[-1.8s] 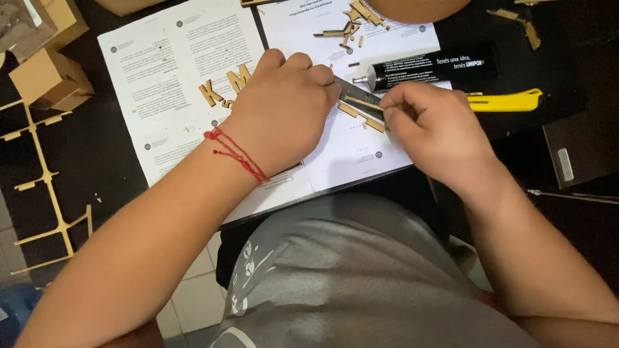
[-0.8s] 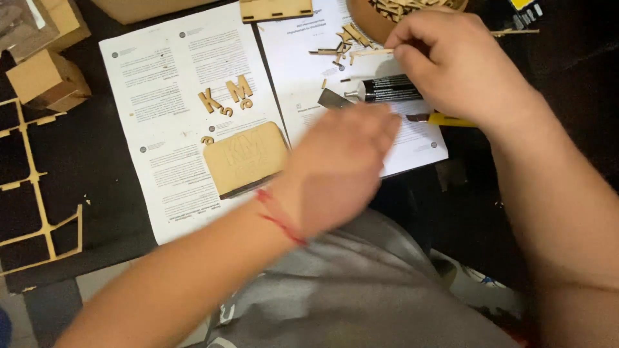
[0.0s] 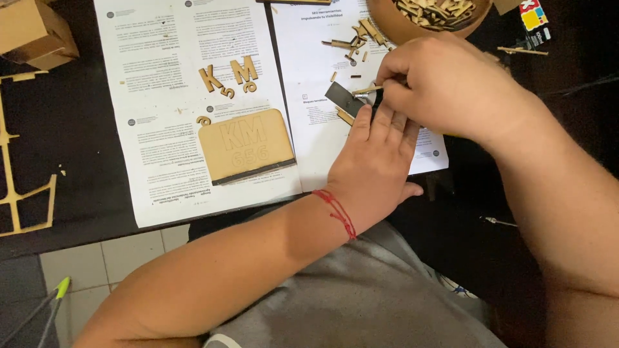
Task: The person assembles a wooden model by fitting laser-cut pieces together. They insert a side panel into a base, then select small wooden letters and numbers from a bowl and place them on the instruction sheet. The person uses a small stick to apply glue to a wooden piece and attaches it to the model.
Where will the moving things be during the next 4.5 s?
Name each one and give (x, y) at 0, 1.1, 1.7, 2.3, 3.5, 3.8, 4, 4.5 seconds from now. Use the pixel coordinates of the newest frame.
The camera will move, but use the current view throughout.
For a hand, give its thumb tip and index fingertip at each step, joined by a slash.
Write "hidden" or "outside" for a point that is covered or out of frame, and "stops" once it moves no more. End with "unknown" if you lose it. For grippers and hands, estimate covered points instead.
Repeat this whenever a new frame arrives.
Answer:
thin wooden stick: (368, 90) (365, 91) (371, 72) (365, 80) (375, 62) (382, 60) (392, 56) (390, 68)
black glue tube: (377, 97) (373, 100) (382, 96) (381, 93) (386, 89) (389, 86) (426, 95) (426, 95)
left hand: (422, 191)/(415, 114) (418, 191)/(418, 113) (421, 188)/(423, 114) (423, 188)/(427, 113) (431, 174)/(432, 98) (431, 182)/(429, 105) (417, 207)/(411, 144) (124, 84)/(127, 50)
right hand: (397, 87)/(390, 92) (391, 84)/(383, 95) (400, 71)/(390, 79) (393, 66)/(386, 68) (405, 55)/(393, 62) (411, 61)/(399, 68) (414, 62)/(403, 68) outside

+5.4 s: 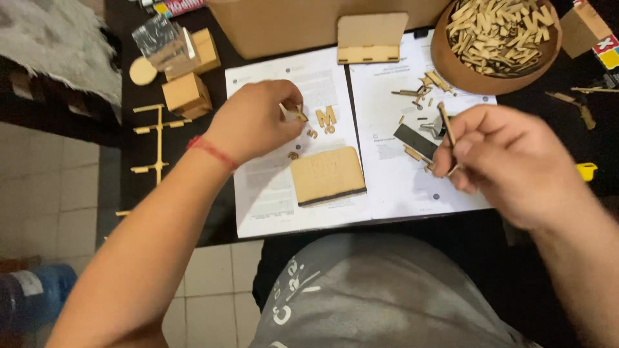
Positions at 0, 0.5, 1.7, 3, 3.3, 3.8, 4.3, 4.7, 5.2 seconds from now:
thin wooden stick: (448, 129) (387, 185) (371, 191) (364, 184) (366, 177) (368, 188) (370, 202) (381, 191) (368, 209)
wooden letter K: (298, 114) (333, 161) (348, 188) (340, 182) (341, 186) (345, 187) (349, 189) stops
left hand: (291, 125)/(292, 122) (330, 182)/(330, 141) (342, 209)/(342, 166) (337, 203)/(335, 161) (338, 207)/(338, 165) (342, 208)/(340, 166) (345, 211)/(344, 167) stops
right hand: (452, 149)/(446, 148) (408, 197)/(401, 181) (404, 194)/(395, 194) (395, 178)/(387, 191) (406, 175)/(386, 186) (408, 185)/(392, 191) (409, 199)/(392, 199) (416, 184)/(404, 190) (399, 203)/(390, 215)

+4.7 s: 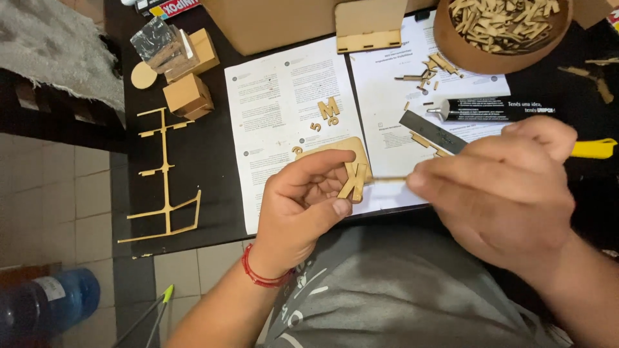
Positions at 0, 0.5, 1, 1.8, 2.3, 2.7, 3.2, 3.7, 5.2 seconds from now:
thin wooden stick: (389, 179) (377, 198) (390, 162) (367, 204) (378, 188) (386, 188) (385, 191) (387, 199) (415, 178)
wooden letter K: (354, 182) (357, 183) (353, 185) (354, 180) (358, 183) (357, 184) (366, 182) (364, 180) (377, 195)
left hand: (350, 201)/(349, 158) (352, 204)/(350, 161) (350, 207)/(350, 164) (353, 201)/(342, 163) (360, 204)/(346, 162) (361, 205)/(345, 164) (372, 206)/(349, 167) (368, 205)/(343, 168) (368, 216)/(362, 171)
right hand: (426, 169)/(413, 176) (408, 190)/(399, 203) (428, 159)/(412, 176) (409, 208)/(390, 207) (411, 197)/(400, 201) (424, 205)/(406, 199) (426, 203)/(411, 201) (432, 214)/(409, 207) (493, 169)/(442, 174)

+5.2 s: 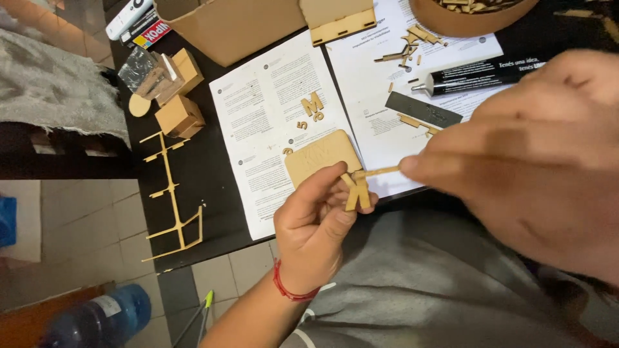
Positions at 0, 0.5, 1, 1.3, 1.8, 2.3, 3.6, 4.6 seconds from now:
thin wooden stick: (380, 171) (448, 123) (436, 72) (453, 63) (434, 73) (476, 70) (395, 82) (407, 90)
wooden letter K: (356, 190) (367, 98) (380, 91) (392, 78) (323, 98) (321, 190) hidden hidden
black glue tube: (486, 74) (486, 74) (483, 89) (462, 92) (471, 83) (458, 89) (443, 99) (445, 102)
left hand: (349, 213)/(338, 168) (346, 116)/(337, 73) (364, 105)/(375, 80) (375, 94)/(390, 68) (316, 121)/(317, 86) (306, 195)/(301, 176) (507, 124)/(520, 87) (510, 122)/(515, 96)
right hand: (458, 150)/(407, 163) (483, 137)/(462, 131) (468, 69)/(446, 73) (480, 82)/(465, 86) (466, 91)/(443, 89) (466, 84)/(457, 62) (394, 93)/(397, 97) (398, 79)/(406, 89)

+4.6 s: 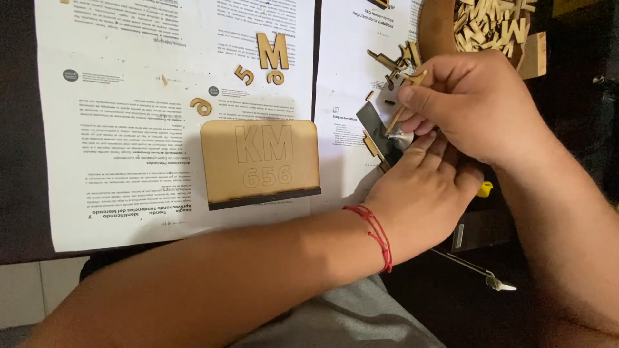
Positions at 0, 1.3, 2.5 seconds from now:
right hand: (400, 89)/(403, 106) (413, 83)/(416, 103) (410, 95)/(408, 103)

